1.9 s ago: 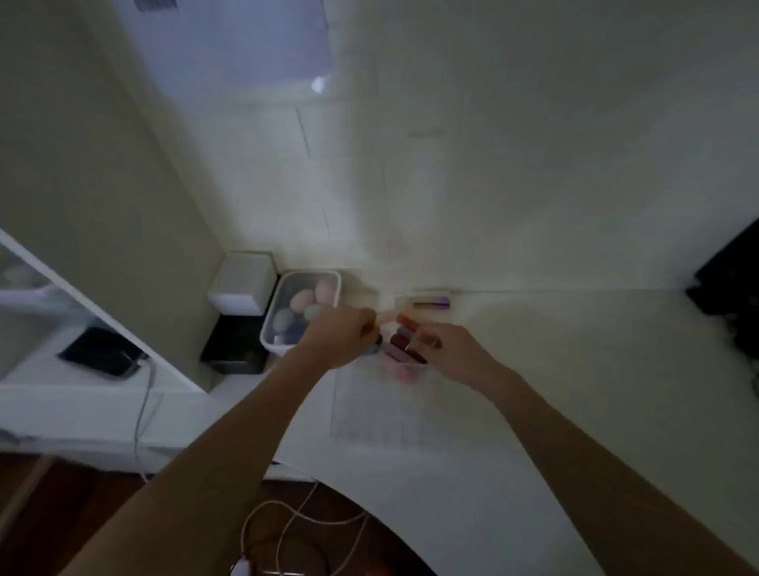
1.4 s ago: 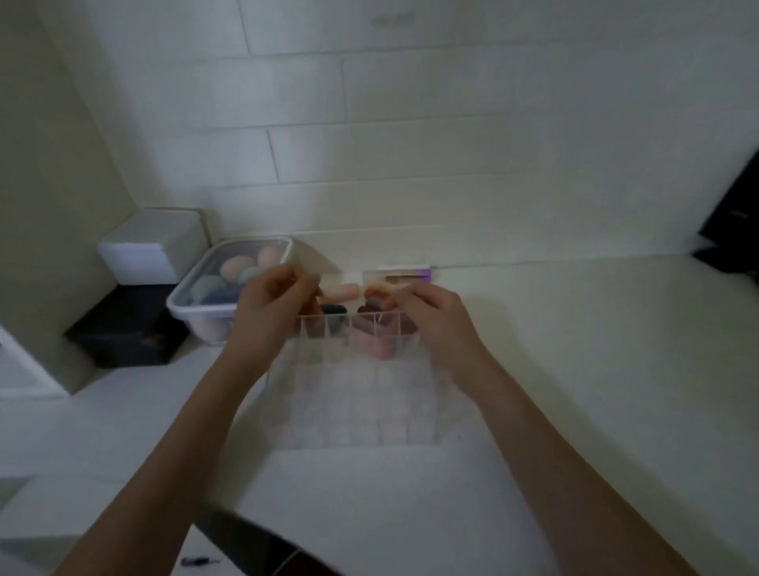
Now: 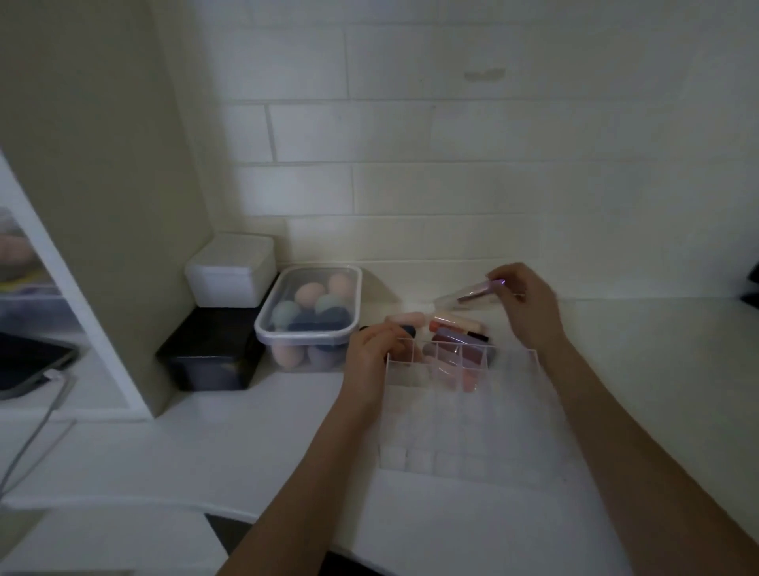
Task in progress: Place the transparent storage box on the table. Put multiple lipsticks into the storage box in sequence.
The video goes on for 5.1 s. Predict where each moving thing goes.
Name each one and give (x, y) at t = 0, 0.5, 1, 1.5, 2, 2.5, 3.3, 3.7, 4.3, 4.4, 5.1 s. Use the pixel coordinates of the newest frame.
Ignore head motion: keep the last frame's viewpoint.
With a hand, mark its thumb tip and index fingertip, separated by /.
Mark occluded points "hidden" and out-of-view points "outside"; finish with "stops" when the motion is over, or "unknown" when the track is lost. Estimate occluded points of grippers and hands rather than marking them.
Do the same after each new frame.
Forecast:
clear plastic compartment organizer: (465, 413) (465, 412) (466, 414) (467, 414) (465, 413) (465, 414) (463, 414) (469, 415) (483, 418) (484, 418) (479, 413)
lip gloss with metallic purple cap: (471, 293) (455, 272) (405, 316) (403, 329) (401, 328) (402, 328) (400, 329) (405, 330) (414, 333) stops
peach lipstick tube: (458, 322) (458, 322) (458, 322) (458, 322) (458, 322) (458, 322) (459, 318) (475, 273) (480, 305) (476, 303) (471, 311)
left hand: (397, 346)/(420, 342) (407, 343)/(427, 345) (400, 336)/(425, 350) (396, 331)/(430, 338) (399, 334)/(430, 340) (397, 335)/(427, 337) (387, 334)/(397, 343) unknown
right hand: (494, 283)/(489, 278) (470, 237)/(459, 219) (407, 291)/(389, 282) (443, 250)/(429, 248) (473, 317)/(460, 311) (471, 320)/(464, 311) (468, 320)/(460, 312) (473, 283)/(472, 249) (476, 284)/(459, 255) (469, 281)/(449, 251) (460, 292)/(451, 268)

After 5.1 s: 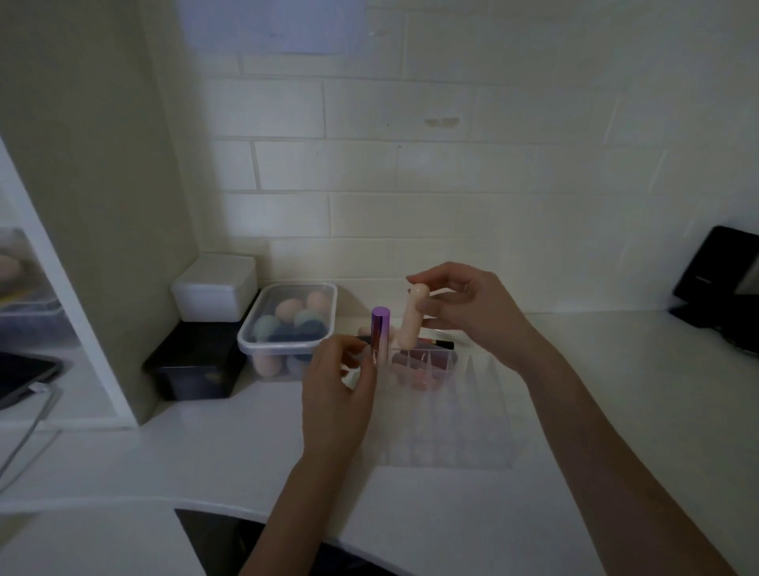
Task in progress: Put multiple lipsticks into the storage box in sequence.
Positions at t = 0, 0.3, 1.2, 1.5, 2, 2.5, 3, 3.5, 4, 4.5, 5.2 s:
clear plastic compartment organizer: (436, 410) (436, 409) (435, 425) (435, 426) (435, 426) (436, 427) (437, 427) (437, 427) (426, 427) stops
lip gloss with metallic purple cap: (379, 337) (379, 338) (379, 347) (379, 347) (379, 346) (380, 346) (380, 346) (381, 346) (367, 351) stops
peach lipstick tube: (413, 316) (400, 348) (401, 367) (401, 368) (401, 368) (403, 370) (402, 370) (402, 369) (390, 374) stops
lavender-gray lipstick tube: hidden hidden (431, 351) (434, 349) (456, 308) (438, 316) (428, 342) (423, 372) (412, 374) stops
mauve lipstick tube: hidden hidden hidden hidden (430, 366) (430, 366) hidden hidden hidden hidden (436, 310)
left hand: (367, 353)/(367, 351) (377, 369)/(374, 350) (372, 384)/(378, 372) (373, 383)/(379, 371) (373, 383)/(379, 370) (373, 381)/(381, 368) (374, 381)/(380, 369) (374, 380)/(382, 369) (363, 383)/(361, 382) stops
right hand: (419, 305)/(411, 284) (397, 343)/(394, 326) (442, 357)/(444, 351) (444, 350)/(450, 350) (468, 278)/(470, 289) (452, 281)/(425, 276) (439, 312)/(409, 307) (420, 347)/(410, 344) (435, 375)/(434, 367) (434, 364)/(437, 363) (451, 280)/(426, 269)

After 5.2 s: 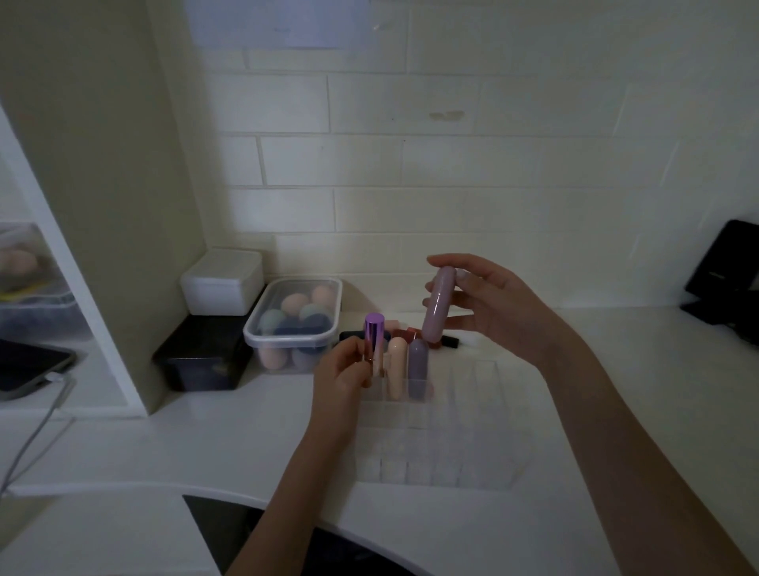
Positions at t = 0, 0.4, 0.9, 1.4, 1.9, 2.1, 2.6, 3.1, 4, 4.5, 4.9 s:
clear plastic compartment organizer: (432, 423) (432, 423) (432, 423) (432, 422) (429, 429) (424, 428) (427, 427) (426, 427) (422, 423) (422, 423) (406, 439)
lip gloss with metallic purple cap: (374, 344) (374, 344) (375, 345) (375, 344) (367, 350) (363, 349) (366, 348) (366, 349) (364, 346) (365, 347) (339, 358)
peach lipstick tube: (396, 367) (398, 367) (398, 366) (398, 367) (391, 373) (386, 372) (387, 371) (388, 371) (387, 369) (387, 368) (364, 381)
lavender-gray lipstick tube: (417, 368) (418, 368) (419, 368) (420, 369) (413, 373) (409, 372) (410, 371) (410, 370) (410, 370) (410, 370) (388, 381)
mauve lipstick tube: (439, 304) (442, 310) (445, 319) (441, 368) (436, 374) (433, 373) (434, 373) (434, 371) (432, 371) (431, 370) (412, 380)
navy blue lipstick tube: (353, 336) (353, 336) (353, 336) (353, 336) (353, 336) (353, 336) (353, 336) (384, 331) (460, 329) (449, 375) (429, 385)
left hand: (370, 375)/(370, 375) (370, 374)/(370, 374) (371, 374)/(368, 374) (373, 372)/(368, 374) (364, 380)/(369, 379) (361, 378)/(364, 377) (360, 377)/(354, 378) (359, 377)/(355, 377) (359, 376)/(353, 380) (359, 376)/(354, 380) (343, 396)/(357, 368)
right hand: (453, 274)/(428, 263) (456, 283)/(430, 272) (454, 293)/(435, 284) (446, 349)/(422, 339) (449, 299)/(432, 288) (413, 323)/(403, 309) (396, 350)/(384, 334) (397, 339)/(386, 326) (475, 304)/(467, 287) (455, 361)/(457, 345) (462, 321)/(442, 316)

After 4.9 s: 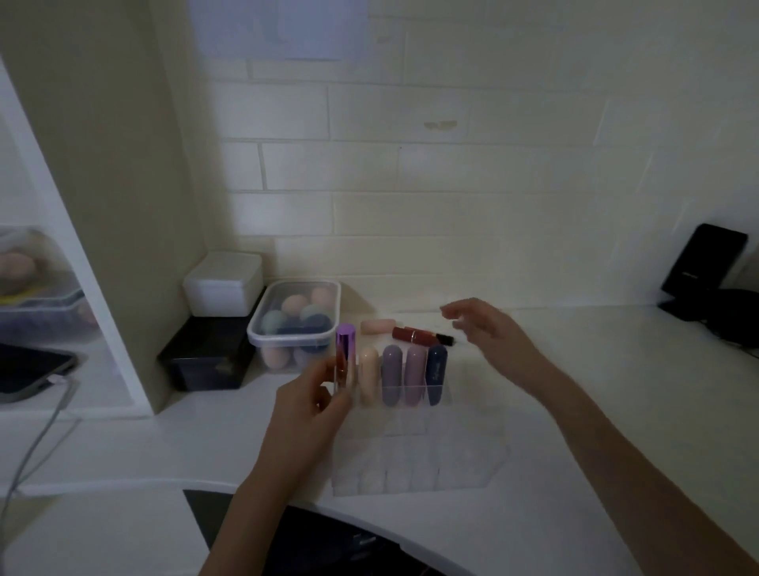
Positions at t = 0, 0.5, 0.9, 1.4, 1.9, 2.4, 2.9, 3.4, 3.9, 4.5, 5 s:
clear plastic compartment organizer: (410, 429) (373, 443) (375, 443) (379, 419) (383, 411) stops
lip gloss with metallic purple cap: (345, 354) (311, 364) (314, 363) (323, 348) stops
peach lipstick tube: (369, 375) (338, 384) (339, 384) (347, 369) (348, 362) stops
lavender-gray lipstick tube: (391, 375) (362, 384) (363, 385) (370, 370) (371, 362) stops
mauve lipstick tube: (414, 374) (385, 386) (386, 386) (391, 371) (392, 362) stops
navy blue lipstick tube: (435, 374) (398, 387) (400, 387) (408, 372) (411, 363) stops
gray-blue lipstick tube: hidden hidden hidden hidden (445, 357) (442, 344) (444, 320) (438, 323) (443, 323) (436, 309) (445, 321)
left hand: (350, 389)/(362, 363) (309, 404)/(331, 375) (311, 400)/(328, 375) (324, 385)/(337, 364) (327, 379)/(337, 359) stops

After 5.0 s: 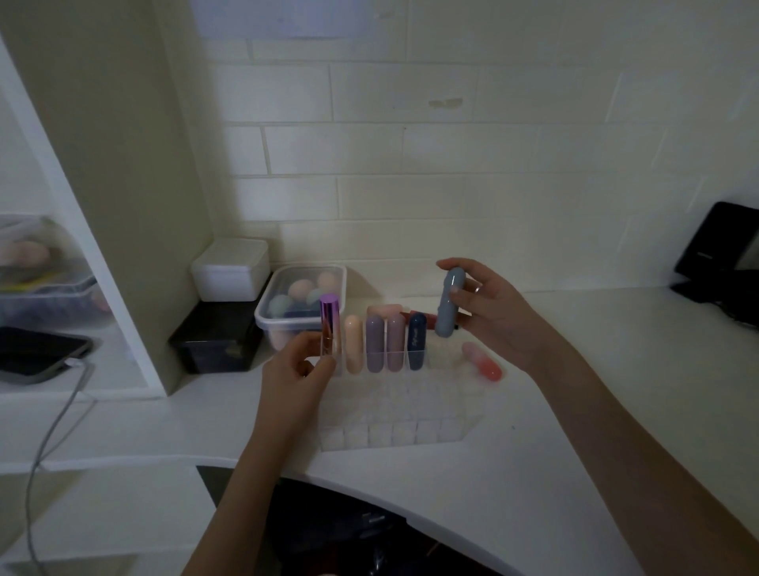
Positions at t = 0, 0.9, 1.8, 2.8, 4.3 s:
gray-blue lipstick tube: (449, 302) (442, 313) (435, 337) (434, 339) (432, 347)
slim white lip balm tube: hidden hidden (470, 322) hidden (335, 314)
right hand: (446, 291)/(434, 268) (443, 288)/(452, 282) (493, 280)/(485, 272) (427, 308)/(417, 299) (347, 302)/(352, 294)

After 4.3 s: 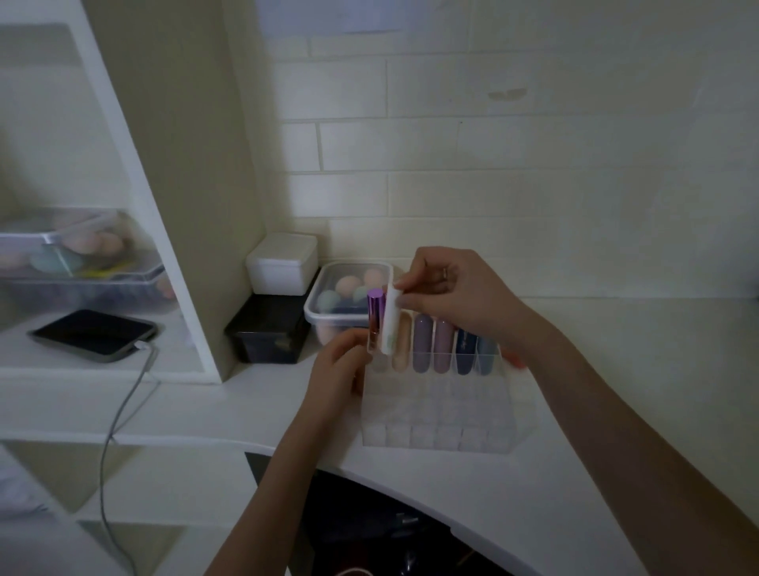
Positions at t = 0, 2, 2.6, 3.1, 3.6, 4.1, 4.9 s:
clear plastic compartment organizer: (436, 393) (429, 414) (430, 415) (429, 415) (430, 414) (430, 414) (434, 385)
slim white lip balm tube: (390, 314) (375, 365) (377, 365) (377, 364) (377, 364) (377, 364) (379, 350)
coral lip gloss with black cap: hidden hidden (470, 323) (469, 323) (455, 305) (451, 287) (424, 291)
right hand: (399, 301)/(405, 294) (432, 325)/(420, 318) (464, 324)/(461, 313) (466, 326)/(468, 325) (445, 305)/(446, 300) (440, 282)/(428, 278) (422, 277)/(422, 275)

